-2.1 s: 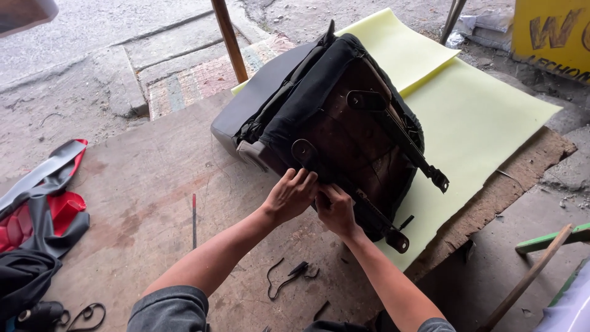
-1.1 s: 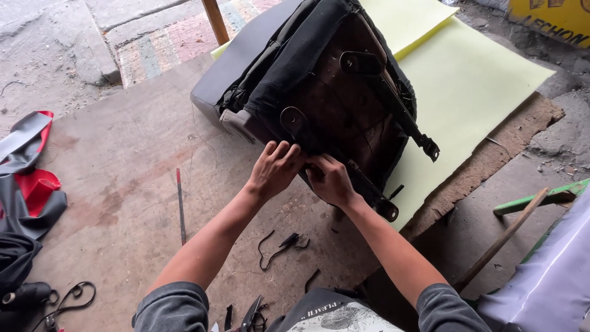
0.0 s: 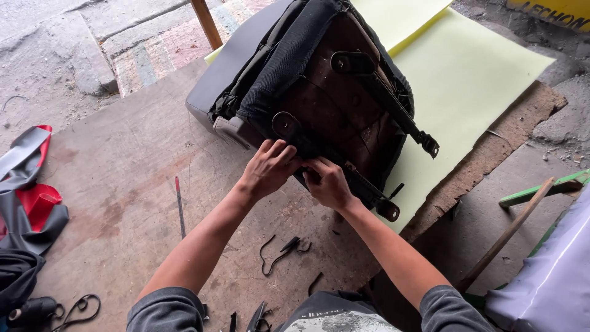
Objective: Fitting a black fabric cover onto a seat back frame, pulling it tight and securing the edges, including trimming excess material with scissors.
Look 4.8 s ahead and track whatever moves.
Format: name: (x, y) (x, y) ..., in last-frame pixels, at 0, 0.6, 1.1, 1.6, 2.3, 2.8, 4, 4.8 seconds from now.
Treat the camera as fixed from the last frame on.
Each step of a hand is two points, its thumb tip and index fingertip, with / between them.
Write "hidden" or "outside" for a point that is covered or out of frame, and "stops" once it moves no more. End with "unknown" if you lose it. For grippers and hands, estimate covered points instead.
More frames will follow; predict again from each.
car seat with black cover and blue backrest: (318, 97) (318, 97) (318, 97) (318, 97) (318, 97) (318, 97) (331, 105) (331, 105)
scissors with maroon-gray handles: (255, 320) (255, 320) (255, 320) (255, 320) (241, 331) (280, 209) (263, 284) (288, 255)
short black cord piece: hidden (308, 182) (320, 202) (323, 184) (327, 158) (321, 149) (277, 213) (277, 213)
left hand: (293, 161)/(291, 164) (297, 186)/(308, 187) (312, 206)/(319, 210) (265, 282)/(256, 276) outside (285, 219)/(268, 217) (276, 282)/(269, 296) (299, 272)/(287, 266)
right hand: (305, 171)/(300, 165) (304, 173)/(304, 167) (301, 172)/(301, 173) (312, 153)/(309, 152) (317, 166)/(314, 168) (316, 155)/(318, 157) (308, 160)/(317, 140) (308, 156)/(317, 137)

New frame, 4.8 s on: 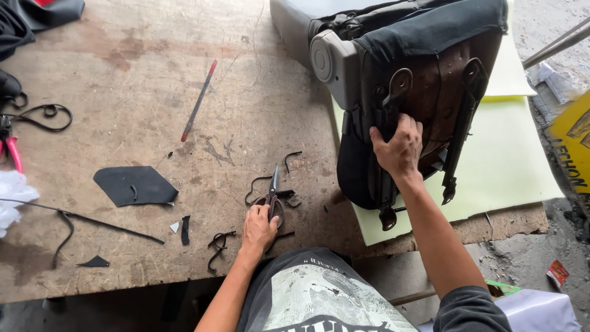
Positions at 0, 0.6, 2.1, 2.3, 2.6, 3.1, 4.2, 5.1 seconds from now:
car seat with black cover and blue backrest: (410, 101) (410, 101) (394, 99) stops
scissors with maroon-gray handles: (273, 199) (272, 199) (231, 194) (231, 194) (231, 194) (230, 194) (406, 199) (338, 218)
looped black cord piece: hidden hidden hidden hidden (429, 157) (452, 176) (518, 152) hidden
left hand: (277, 219)/(268, 208) (275, 218)/(267, 206) (286, 180)/(273, 174) (308, 181)/(296, 176) (267, 208)/(249, 205) (247, 209)/(221, 206) (406, 215)/(400, 198) (363, 222)/(346, 224)
right hand: (373, 130)/(395, 119) (366, 138)/(400, 118) (507, 145)/(511, 139) (457, 143)/(467, 129) (429, 163)/(432, 163) (468, 188)/(455, 193) (543, 155)/(532, 166) (446, 199)/(439, 183)

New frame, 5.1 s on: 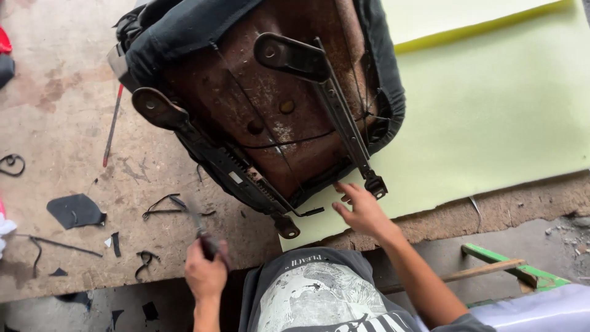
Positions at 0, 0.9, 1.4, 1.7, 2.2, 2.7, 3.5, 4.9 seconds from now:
car seat with black cover and blue backrest: (267, 97) (291, 75) (240, 98) (154, 154) (44, 276) (81, 260) (104, 273) (131, 188)
scissors with maroon-gray handles: (203, 238) (149, 89) (72, 171) outside outside outside outside (26, 170)
left hand: (224, 242)/(213, 243) (167, 86)/(121, 83) (94, 162)/(79, 163) outside outside outside outside (26, 166)/(35, 173)
right hand: (333, 206)/(335, 183) (414, 74)/(381, 92) (385, 93)/(369, 74) (199, 184)/(209, 110) outside/(51, 311) outside (165, 157)/(168, 141) (159, 86)/(185, 60)

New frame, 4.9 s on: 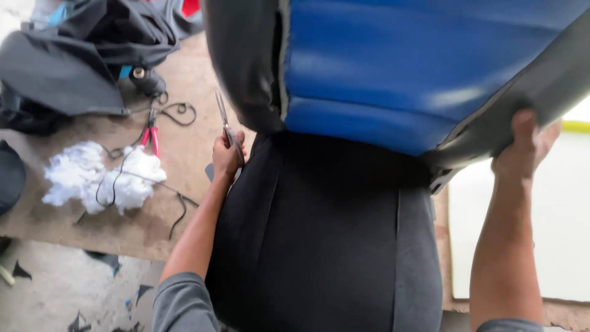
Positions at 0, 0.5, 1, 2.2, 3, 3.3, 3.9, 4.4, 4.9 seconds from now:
car seat with black cover and blue backrest: (346, 189) (342, 193) (311, 207) (253, 168) (243, 153) (256, 167) (314, 209) (323, 221) (324, 214)
scissors with maroon-gray handles: (229, 134) (217, 168) (213, 176) stops
left hand: (241, 131)/(235, 139) (221, 177)/(205, 176) (235, 180)/(239, 175) (254, 131)/(256, 122) (247, 118)/(252, 120) (262, 140)/(268, 146) (262, 174)/(272, 177) (271, 180)/(279, 181) (266, 183)/(272, 185)
right hand: (527, 115)/(539, 95) (527, 105)/(521, 88) (422, 168)/(426, 162) (226, 151)/(236, 135) (228, 148)/(239, 135) (252, 151)/(260, 144) (330, 228)/(345, 226) (347, 240)/(359, 239) (348, 240)/(361, 238)

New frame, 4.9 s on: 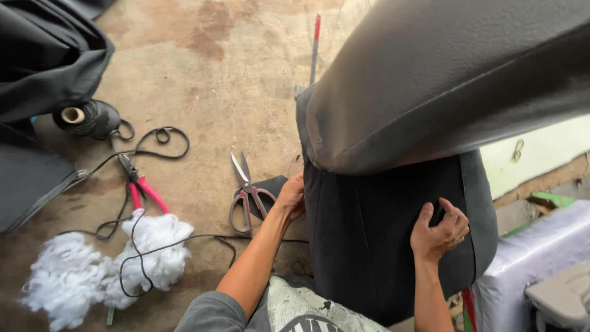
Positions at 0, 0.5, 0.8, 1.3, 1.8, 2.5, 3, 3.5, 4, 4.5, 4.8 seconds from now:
car seat with black cover and blue backrest: (396, 194) (397, 185) (397, 183) (395, 189) (401, 184) (401, 184) (403, 185) (395, 185) (404, 194) (480, 212) (562, 221)
left hand: (314, 179)/(319, 178) (317, 163)/(322, 167) (305, 169)/(316, 169) (291, 158)/(297, 167) (307, 166)/(322, 172) (310, 170)/(312, 161) (323, 165)/(325, 161) (316, 161)/(321, 161) (322, 158)/(326, 157) (377, 194)/(378, 187) (505, 191)/(496, 187)
right hand: (428, 209)/(440, 205) (427, 209)/(440, 204) (427, 209)/(439, 204) (427, 208)/(441, 205) (428, 208)/(441, 205) (428, 207)/(441, 205) (428, 211)/(441, 206) (486, 267)/(502, 269) (461, 309)/(421, 276) outside/(567, 284) outside

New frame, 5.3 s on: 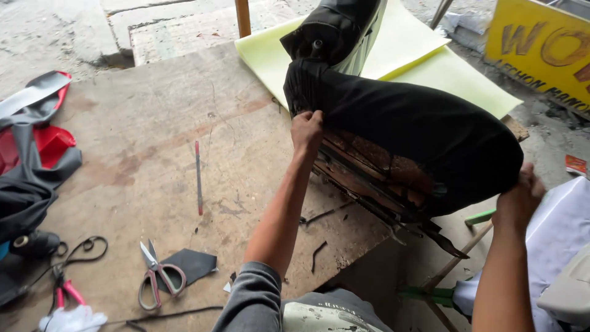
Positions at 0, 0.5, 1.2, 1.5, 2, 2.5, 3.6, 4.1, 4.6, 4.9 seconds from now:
car seat with black cover and blue backrest: (396, 134) (375, 132) (372, 132) (389, 120) (412, 116) (422, 113) hidden (384, 139) (414, 118) (430, 107)
scissors with maroon-gray handles: (156, 269) (156, 269) (157, 267) (158, 268) (160, 267) (192, 224) (206, 315) (235, 269) (278, 133) (301, 100)
left hand: (319, 116)/(322, 124) (262, 180)/(257, 195) (157, 288)/(140, 291) (165, 267)/(138, 268) (164, 265)/(149, 267) (195, 208)/(192, 204) (199, 301)/(192, 295) (236, 258)/(231, 247) (305, 131)/(308, 115) (338, 99)/(337, 90)
right hand: (526, 163)/(524, 161) (347, 136)/(347, 135) (365, 109)/(365, 116) (384, 93)/(383, 96) (369, 85)/(367, 87) (370, 84)/(366, 89) unknown

